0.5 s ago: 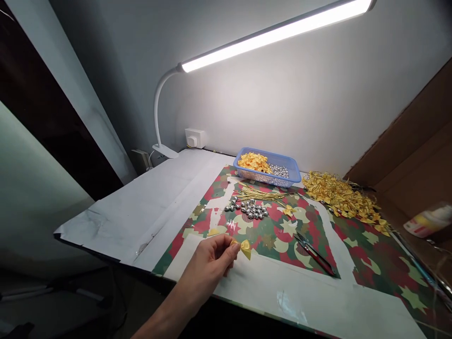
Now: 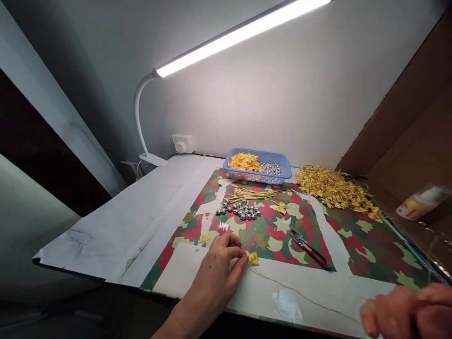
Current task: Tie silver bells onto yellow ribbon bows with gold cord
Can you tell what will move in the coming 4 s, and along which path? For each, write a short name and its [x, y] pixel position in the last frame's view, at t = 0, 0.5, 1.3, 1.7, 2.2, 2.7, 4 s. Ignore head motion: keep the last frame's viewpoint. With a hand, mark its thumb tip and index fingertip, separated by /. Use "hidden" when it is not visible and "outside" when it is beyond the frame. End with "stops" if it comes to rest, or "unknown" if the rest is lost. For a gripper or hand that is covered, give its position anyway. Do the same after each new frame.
yellow ribbon bow: [250, 257] [255, 250] [255, 250] [255, 250] [255, 250] [255, 250] [256, 264]
silver bell: hidden hidden [253, 251] [253, 261] [262, 273] [261, 280] [254, 278]
needle with yellow thread: hidden [272, 273] [266, 263] [310, 278] [316, 282] [317, 281] [301, 287]
left hand: [248, 254]/[251, 269] [239, 226]/[245, 226] [258, 253]/[259, 251] [258, 268]/[261, 260] [263, 279]/[269, 271] [259, 283]/[273, 286] [242, 261]/[250, 257]

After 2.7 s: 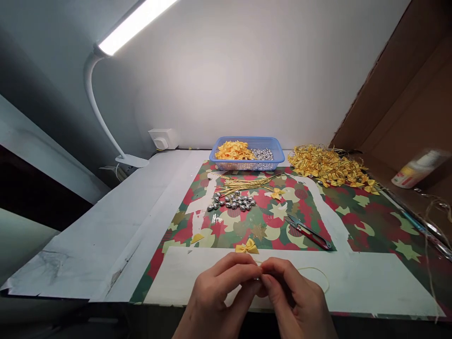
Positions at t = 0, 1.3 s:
yellow ribbon bow: [246, 248] [252, 260]
needle with yellow thread: [316, 271] [300, 280]
left hand: [256, 282]/[271, 284] [238, 258]/[246, 253]
right hand: [269, 274]/[260, 278] [343, 262]/[336, 253]

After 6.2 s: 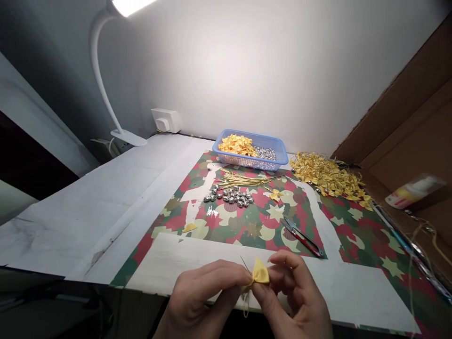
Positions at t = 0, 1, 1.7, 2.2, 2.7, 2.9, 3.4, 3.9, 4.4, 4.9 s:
yellow ribbon bow: [257, 275] [241, 272] [249, 284] [244, 280] [246, 277] [246, 277] [244, 277] [246, 298] [250, 299] [250, 296]
silver bell: hidden hidden [249, 301] [249, 293] [250, 293] [251, 290] [248, 292] [236, 311] [243, 310] [250, 314]
needle with yellow thread: [246, 278] [288, 223] [277, 242] [264, 263] [267, 264] [269, 260] [289, 249] [304, 241] [332, 245] [312, 255]
left hand: [239, 284]/[261, 290] [238, 271]/[237, 276] [247, 286]/[251, 276] [254, 295]/[251, 284] [264, 307]/[251, 266] [266, 295]/[256, 273] [253, 294]/[257, 262] [250, 282]/[248, 293] [238, 294]/[242, 306] [239, 307]/[250, 292]
right hand: [258, 278]/[271, 263] [330, 180]/[336, 189] [261, 291]/[252, 297] [260, 279]/[256, 296] [264, 278]/[261, 298] [264, 278]/[261, 299] [262, 279]/[257, 302] [353, 220]/[344, 210] [387, 212]/[388, 201] [258, 300]/[256, 313]

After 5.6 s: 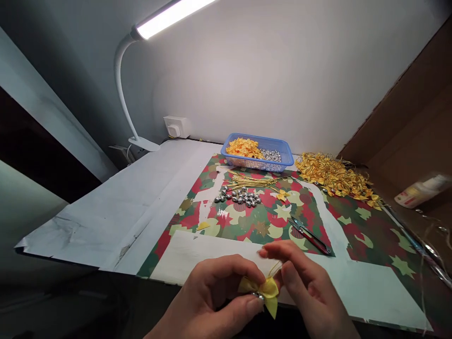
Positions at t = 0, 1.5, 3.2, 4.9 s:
yellow ribbon bow: [261, 290] [261, 266] [256, 253] [256, 253]
silver bell: [257, 298] [261, 277] [256, 260] [256, 260]
needle with yellow thread: [273, 270] [276, 256] [279, 258] [267, 279]
left hand: [265, 297]/[267, 294] [265, 263]/[262, 259] unknown
right hand: [284, 262]/[263, 260] [278, 254]/[268, 257] [303, 240]/[288, 244] [278, 235]/[266, 241]

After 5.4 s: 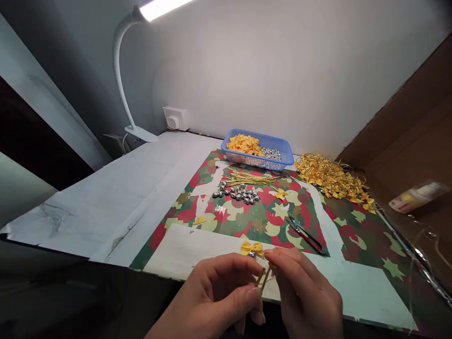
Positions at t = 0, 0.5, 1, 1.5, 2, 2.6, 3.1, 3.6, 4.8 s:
piece of gold cord: [265, 279] [259, 289] [261, 286] [262, 284] [261, 286] [255, 285] [261, 285] [260, 283] [272, 260]
needle with yellow thread: [270, 266] [276, 257] [278, 256] [280, 256] [277, 256] hidden hidden hidden [267, 277]
left hand: [266, 285]/[268, 284] [264, 291]/[276, 319] [264, 287]/[272, 327] [258, 287]/[258, 311] [251, 290]/[254, 309] [250, 292]/[258, 301] [253, 283]/[256, 314] [253, 281]/[258, 308] [246, 242]/[249, 254]
right hand: [277, 266]/[264, 257] [262, 283]/[251, 265] [256, 286]/[248, 268] [282, 289]/[262, 268] [268, 286]/[262, 289] [268, 282]/[271, 303] [270, 282]/[263, 291] [271, 283]/[262, 287] [279, 256]/[280, 279]

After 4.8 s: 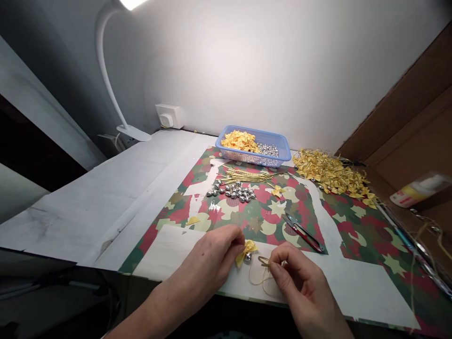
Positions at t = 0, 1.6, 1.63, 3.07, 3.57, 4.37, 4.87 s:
yellow ribbon bow: [246, 250] [252, 273] [253, 275] [253, 280] [256, 281] [256, 279] [252, 277]
silver bell: [248, 258] [246, 277] [247, 283] [252, 272] [252, 272] [251, 272] [246, 268]
piece of gold cord: [265, 262] [394, 142] [362, 157] [248, 293] [250, 294] [258, 300] [254, 303]
needle with yellow thread: [260, 280] [317, 227] [312, 231] [270, 257] hidden hidden [272, 255]
left hand: [239, 243]/[242, 256] [248, 271]/[248, 277] [250, 273]/[250, 278] [247, 274]/[251, 284] [243, 288]/[249, 315] [249, 285]/[256, 312] [236, 284]/[254, 302]
right hand: [272, 258]/[274, 281] [418, 142]/[406, 154] [378, 163]/[373, 174] [266, 284]/[259, 295] unknown

